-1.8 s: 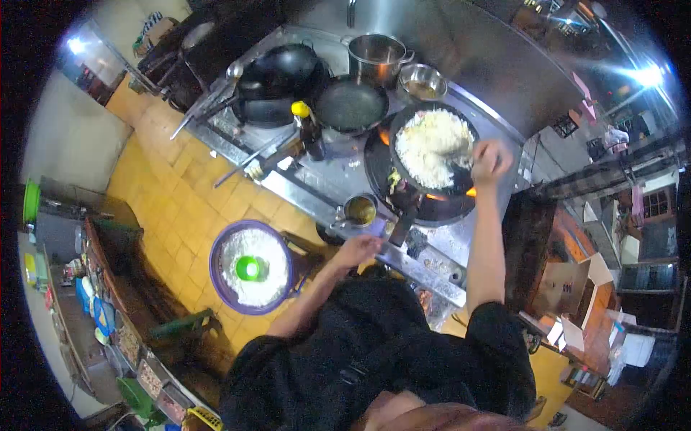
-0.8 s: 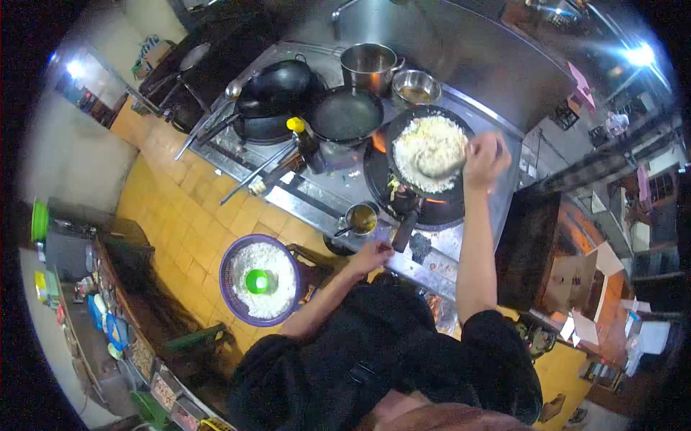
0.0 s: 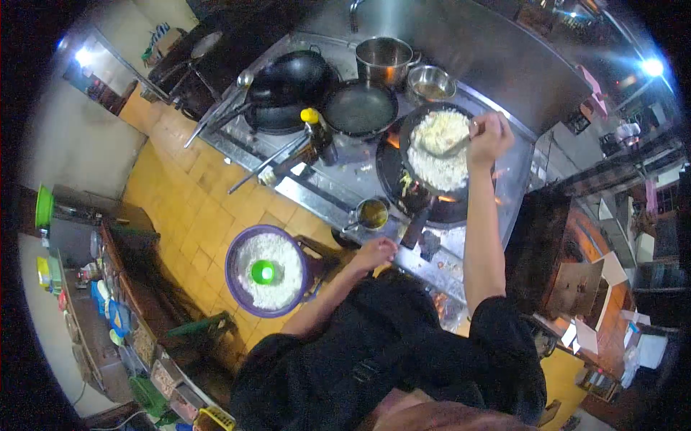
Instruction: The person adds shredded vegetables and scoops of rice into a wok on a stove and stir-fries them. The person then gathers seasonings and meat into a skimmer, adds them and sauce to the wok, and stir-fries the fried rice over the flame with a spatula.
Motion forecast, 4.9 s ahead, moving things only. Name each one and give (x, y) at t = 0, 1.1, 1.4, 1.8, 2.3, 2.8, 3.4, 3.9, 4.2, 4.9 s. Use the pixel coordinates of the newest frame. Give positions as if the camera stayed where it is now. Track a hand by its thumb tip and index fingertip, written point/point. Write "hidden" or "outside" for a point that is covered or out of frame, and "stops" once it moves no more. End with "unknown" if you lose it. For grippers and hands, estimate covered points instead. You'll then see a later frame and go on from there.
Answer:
black wok with handle: (442, 149) (449, 148) (449, 154) (445, 177) (442, 183) (442, 186) (440, 173) (444, 152) stops
long-handled metal ladle: (459, 144) (472, 176) (449, 201) (468, 218) (458, 234) (459, 229) (490, 217) (483, 171) (472, 132) (472, 162)
left hand: (396, 249)/(396, 248) (416, 244)/(406, 237) (427, 229)/(426, 235) (455, 246)/(450, 252) (426, 241)/(425, 248) (431, 263)/(429, 269) (431, 240)/(429, 243) (405, 246)/(402, 240) (396, 243)/(393, 239) (403, 245)/(401, 240)
right hand: (490, 113)/(483, 125) (482, 189)/(476, 180) (445, 225)/(438, 223) (497, 292)/(501, 264) (475, 302)/(477, 275) (471, 295)/(476, 270) (495, 290)/(508, 272) (529, 187)/(516, 183) (513, 90)/(502, 105) (496, 121)/(487, 130)

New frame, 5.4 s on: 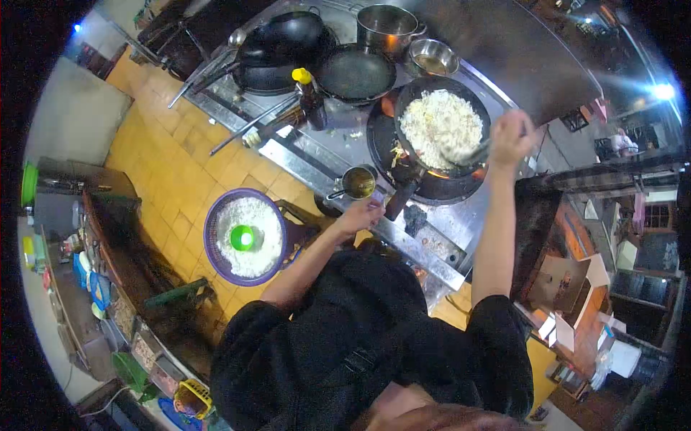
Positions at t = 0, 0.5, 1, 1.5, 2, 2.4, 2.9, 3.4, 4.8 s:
black wok with handle: (442, 127) (442, 127) (442, 127) (442, 127) (442, 127) (442, 127) (444, 124) (443, 131) (437, 155)
long-handled metal ladle: (478, 153) (487, 124) (470, 126) (471, 138) (469, 145) (457, 130) (460, 157) (444, 182) (471, 203)
left hand: (386, 213)/(383, 209) (384, 212)/(384, 209) (385, 216)/(384, 215) (388, 212)/(386, 210) (389, 215)/(385, 212) (389, 214)/(387, 212) (393, 210)/(383, 206) (419, 204)/(415, 211) (417, 237)/(413, 243)
right hand: (511, 111)/(502, 119) (534, 107)/(519, 115) (518, 105)/(507, 115) (510, 119)/(498, 129) (543, 125)/(523, 132) (507, 134)/(493, 137) (496, 152)/(481, 155) (441, 217)/(446, 208) (480, 268)/(492, 246)

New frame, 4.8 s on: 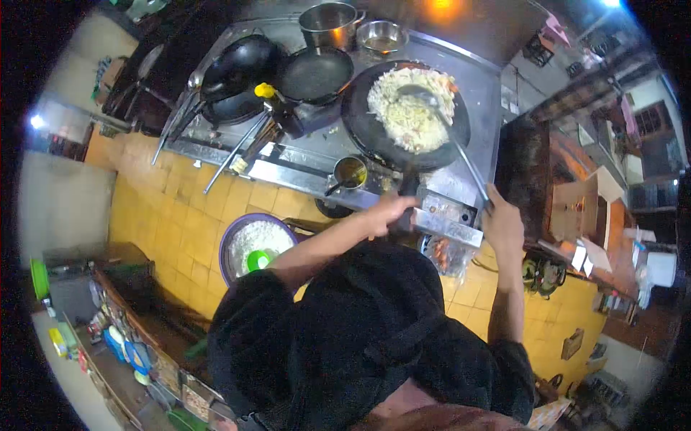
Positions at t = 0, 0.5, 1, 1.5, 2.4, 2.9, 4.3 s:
black wok with handle: (408, 114) (408, 97) stops
long-handled metal ladle: (458, 149) (440, 114) (418, 82) (431, 82) (441, 87) (433, 89) (430, 70)
left hand: (418, 199)/(416, 206) (397, 193)/(387, 186) (384, 209)/(379, 200) (397, 203)/(393, 193) (376, 215)/(372, 210) (385, 213)/(380, 206) (378, 204)/(379, 214)
right hand: (489, 208)/(493, 183) (472, 127)/(467, 123) (462, 16)/(454, 27) (450, 43)/(444, 55) (486, 53)/(474, 63) (479, 56)/(466, 72) (466, 43)/(459, 54)

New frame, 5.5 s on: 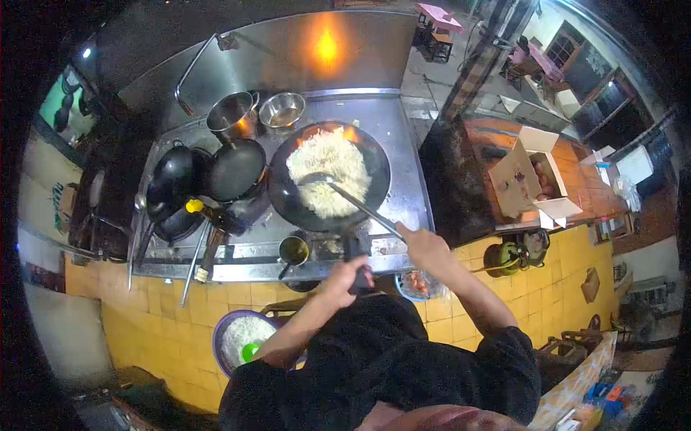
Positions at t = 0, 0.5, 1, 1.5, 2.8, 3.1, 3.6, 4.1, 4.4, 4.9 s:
black wok with handle: (329, 176) (321, 181) (317, 159) (318, 160) (326, 158) (326, 158) (329, 166) (324, 179) (326, 181) (330, 171)
long-handled metal ladle: (361, 206) (361, 215) (356, 174) (351, 196) (359, 182) (379, 186) (350, 196) (355, 213) (357, 216) (370, 190)
left hand: (365, 257)/(367, 259) (349, 243)/(350, 248) (338, 233)/(337, 235) (342, 230)/(344, 233) (343, 229)/(340, 231) (342, 229)/(339, 231) (338, 227)/(343, 230) (346, 228)/(346, 234) (364, 254)/(367, 264) (345, 238)/(344, 243)
right hand: (415, 242)/(404, 225) (410, 249)/(400, 233) (386, 227)/(390, 222) (381, 227)/(390, 234) (391, 223)/(387, 205) (388, 236)/(396, 212) (382, 237)/(381, 221) (417, 245)/(401, 223) (415, 254)/(401, 233) (415, 244)/(409, 220)

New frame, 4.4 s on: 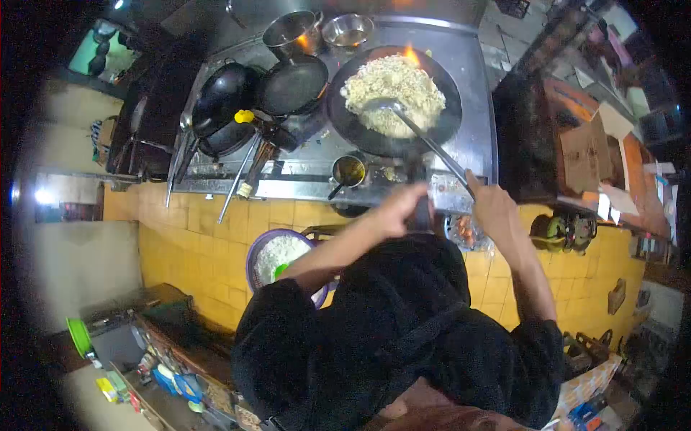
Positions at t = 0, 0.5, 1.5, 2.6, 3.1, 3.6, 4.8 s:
black wok with handle: (394, 101) (397, 95) (392, 81) (392, 81) hidden hidden hidden
long-handled metal ladle: (428, 141) (447, 116) (432, 132) (326, 294) outside outside outside
left hand: (430, 184)/(432, 195) (407, 165)/(406, 170) (402, 211)/(403, 210) (383, 337)/(379, 333) outside outside outside
right hand: (483, 197)/(472, 170) (485, 185)/(484, 157) (439, 181)/(439, 185) (423, 230)/(420, 215) (357, 352)/(357, 346) outside outside

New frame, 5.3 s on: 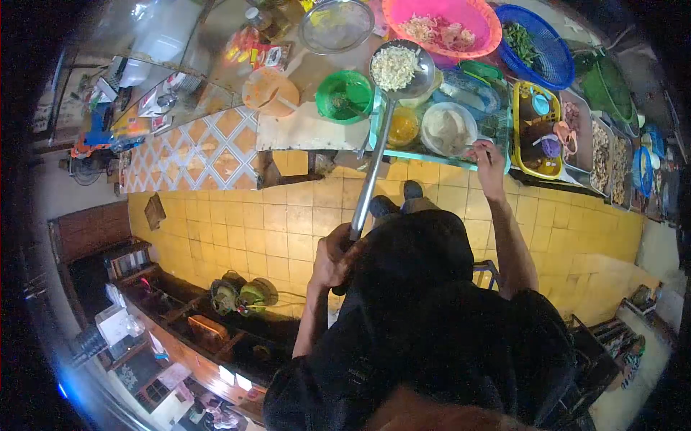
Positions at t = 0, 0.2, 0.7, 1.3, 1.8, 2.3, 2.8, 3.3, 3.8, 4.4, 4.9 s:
long-handled metal ladle: (377, 154) (374, 155) (376, 153) (391, 152) (388, 153) (389, 151) (385, 155) (384, 156) (383, 155) stops
small metal seasoning spoon: (466, 145) (464, 144) (466, 151) (469, 89) (463, 138) (469, 149) (468, 91) (458, 135) (463, 145) (469, 102) (462, 145)
left hand: (363, 240)/(356, 235) (364, 241)/(356, 236) (369, 238)/(362, 232) (373, 245)/(367, 237) (373, 239)/(369, 233) (372, 237)/(368, 236) (368, 242)/(363, 231) (367, 236)/(364, 238) (367, 238)/(363, 239) (367, 237)/(365, 234) (366, 232)/(365, 232)
right hand: (478, 144)/(474, 144) (471, 141)/(473, 137) (475, 146)/(472, 145) (498, 100)/(498, 97) (471, 149)/(470, 145) (484, 146)/(480, 145) (497, 100)/(499, 97) (468, 145)/(468, 142) (478, 141)/(475, 143) (485, 114)/(488, 110) (478, 144)/(475, 143)

